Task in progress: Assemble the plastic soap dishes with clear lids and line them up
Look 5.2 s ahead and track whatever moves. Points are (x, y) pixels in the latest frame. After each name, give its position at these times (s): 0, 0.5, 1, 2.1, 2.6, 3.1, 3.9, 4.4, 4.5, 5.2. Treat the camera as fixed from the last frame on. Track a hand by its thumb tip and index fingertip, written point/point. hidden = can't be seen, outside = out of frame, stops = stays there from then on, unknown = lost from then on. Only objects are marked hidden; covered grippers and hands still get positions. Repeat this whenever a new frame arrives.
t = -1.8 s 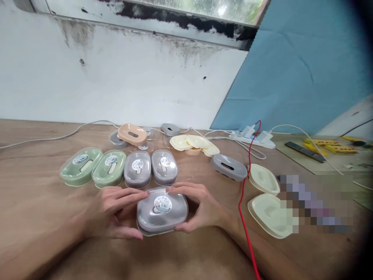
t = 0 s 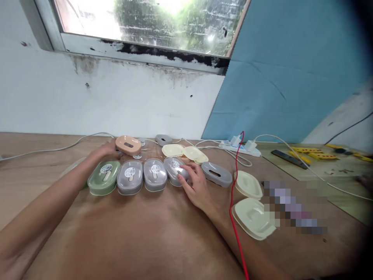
grey slotted soap dish body: hidden (116, 141) (119, 144) (152, 211) (153, 209) (152, 209) (153, 208) (178, 199) (175, 198) (155, 198)
clear lid with round sticker: hidden hidden (121, 140) (119, 154) (121, 148) stops
cream soap dish base: (173, 150) (173, 150) (173, 150) (173, 150) (173, 150) (173, 150) (170, 138) (152, 203) (151, 204) (150, 220)
right hand: (180, 174)/(179, 167) (180, 175)/(180, 168) (177, 177)/(177, 170) (163, 233)/(155, 191) (165, 231)/(155, 189) (161, 230)/(155, 191) (164, 232)/(158, 193) (170, 220)/(162, 187) (174, 217)/(164, 186) (166, 222)/(164, 183)

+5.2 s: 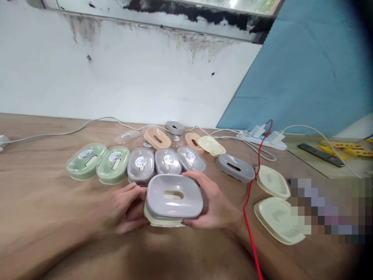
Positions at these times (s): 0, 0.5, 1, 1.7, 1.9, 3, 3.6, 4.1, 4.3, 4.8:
grey slotted soap dish body: (174, 197) (167, 202) (167, 204) (168, 206) (166, 204) (166, 204) (160, 205) (159, 207) (159, 207) (159, 203)
clear lid with round sticker: (126, 136) (126, 136) (126, 136) (126, 136) (126, 136) (126, 136) (131, 134) (141, 132) (161, 203) (160, 199)
cream soap dish base: (165, 216) (166, 220) (166, 224) (167, 227) (165, 224) (164, 210) (161, 206) (160, 205) hidden hidden
left hand: (147, 219)/(148, 203) (145, 222)/(153, 191) (147, 221)/(155, 197) (146, 222)/(158, 200) (146, 221)/(154, 198) (146, 219)/(152, 200) (137, 135)/(132, 131) (143, 140)/(139, 125) (158, 227)/(166, 186) (160, 221)/(164, 191)
right hand: (183, 221)/(181, 178) (179, 229)/(172, 185) (179, 229)/(172, 187) (179, 236)/(173, 191) (181, 226)/(171, 184) (177, 230)/(170, 186) (174, 219)/(169, 185) (170, 223)/(170, 181) (182, 226)/(177, 176) (170, 224)/(166, 181)

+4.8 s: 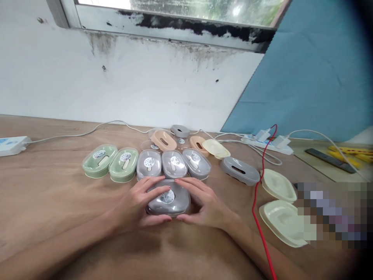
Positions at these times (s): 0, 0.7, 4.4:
left hand: (169, 218)/(172, 190) (167, 228)/(171, 187) unknown
right hand: (178, 220)/(174, 180) (178, 230)/(176, 189) unknown

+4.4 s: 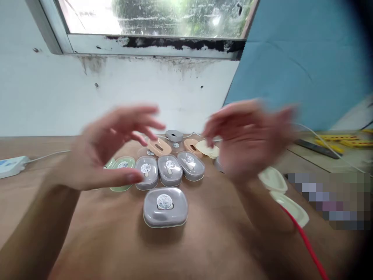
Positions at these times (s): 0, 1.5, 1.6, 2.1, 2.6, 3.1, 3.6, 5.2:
grey slotted soap dish body: (166, 208) (210, 157) (210, 159) (201, 165) (202, 167) (203, 166) (204, 167) (203, 164)
clear lid with round sticker: (166, 204) (210, 154) (210, 156) (201, 162) (202, 164) (203, 163) (204, 164) (201, 160)

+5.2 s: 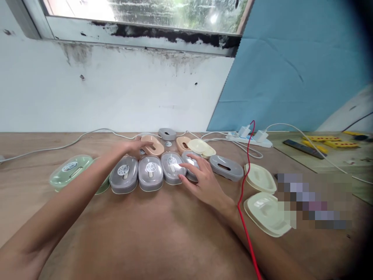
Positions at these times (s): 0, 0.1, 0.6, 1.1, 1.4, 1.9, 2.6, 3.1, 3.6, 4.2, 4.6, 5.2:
peach slotted soap dish body: hidden (151, 146) (150, 146) (159, 160) (167, 230) (159, 213) (157, 213) (145, 214) (123, 212) (124, 192) (146, 206) (154, 211)
clear lid with round sticker: hidden hidden hidden hidden hidden hidden hidden (143, 214) (122, 216) (87, 220) stops
cream soap dish base: (199, 146) (199, 146) (199, 146) (199, 146) (198, 146) (198, 146) (196, 157) (183, 181) (174, 187) (184, 208) (165, 222) (152, 231)
right hand: (181, 174)/(179, 167) (182, 173)/(180, 166) (179, 175)/(177, 168) (207, 157)/(204, 152) (210, 156)/(202, 151) (210, 162)/(196, 157) (207, 158)/(223, 139) (191, 179)/(194, 181) (187, 192)/(184, 186) (185, 194)/(189, 198) (162, 200)/(158, 192) (167, 233)/(158, 191)

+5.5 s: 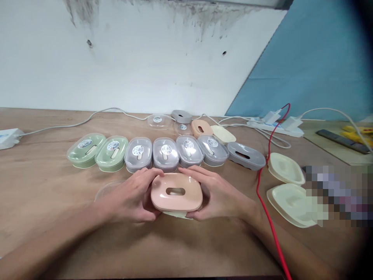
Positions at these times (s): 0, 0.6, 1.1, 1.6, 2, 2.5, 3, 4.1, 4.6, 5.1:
peach slotted soap dish body: (176, 193) (172, 193) (171, 190) (170, 190) (167, 191) (172, 190) (168, 191) (170, 194) stops
clear lid with round sticker: (110, 197) (110, 197) (110, 197) (110, 197) (110, 197) (120, 192) (127, 191) (172, 185) (170, 190) (169, 190)
cream soap dish base: (176, 213) (175, 216) (172, 207) (169, 205) (167, 192) (172, 190) (168, 191) (169, 193) (167, 194) (166, 193)
left hand: (154, 211)/(165, 177) (156, 212)/(166, 177) (157, 210)/(165, 174) (154, 208)/(170, 174) (159, 210)/(167, 173) (136, 211)/(130, 181) (128, 206)/(136, 183) (157, 208)/(163, 174) (158, 217)/(168, 184) (151, 215)/(163, 184)
right hand: (188, 213)/(177, 170) (184, 215)/(174, 171) (183, 214)/(174, 170) (179, 210)/(172, 168) (175, 212)/(170, 170) (184, 206)/(175, 168) (178, 213)/(173, 169) (188, 207)/(183, 178) (183, 220)/(173, 186) (180, 214)/(171, 186)

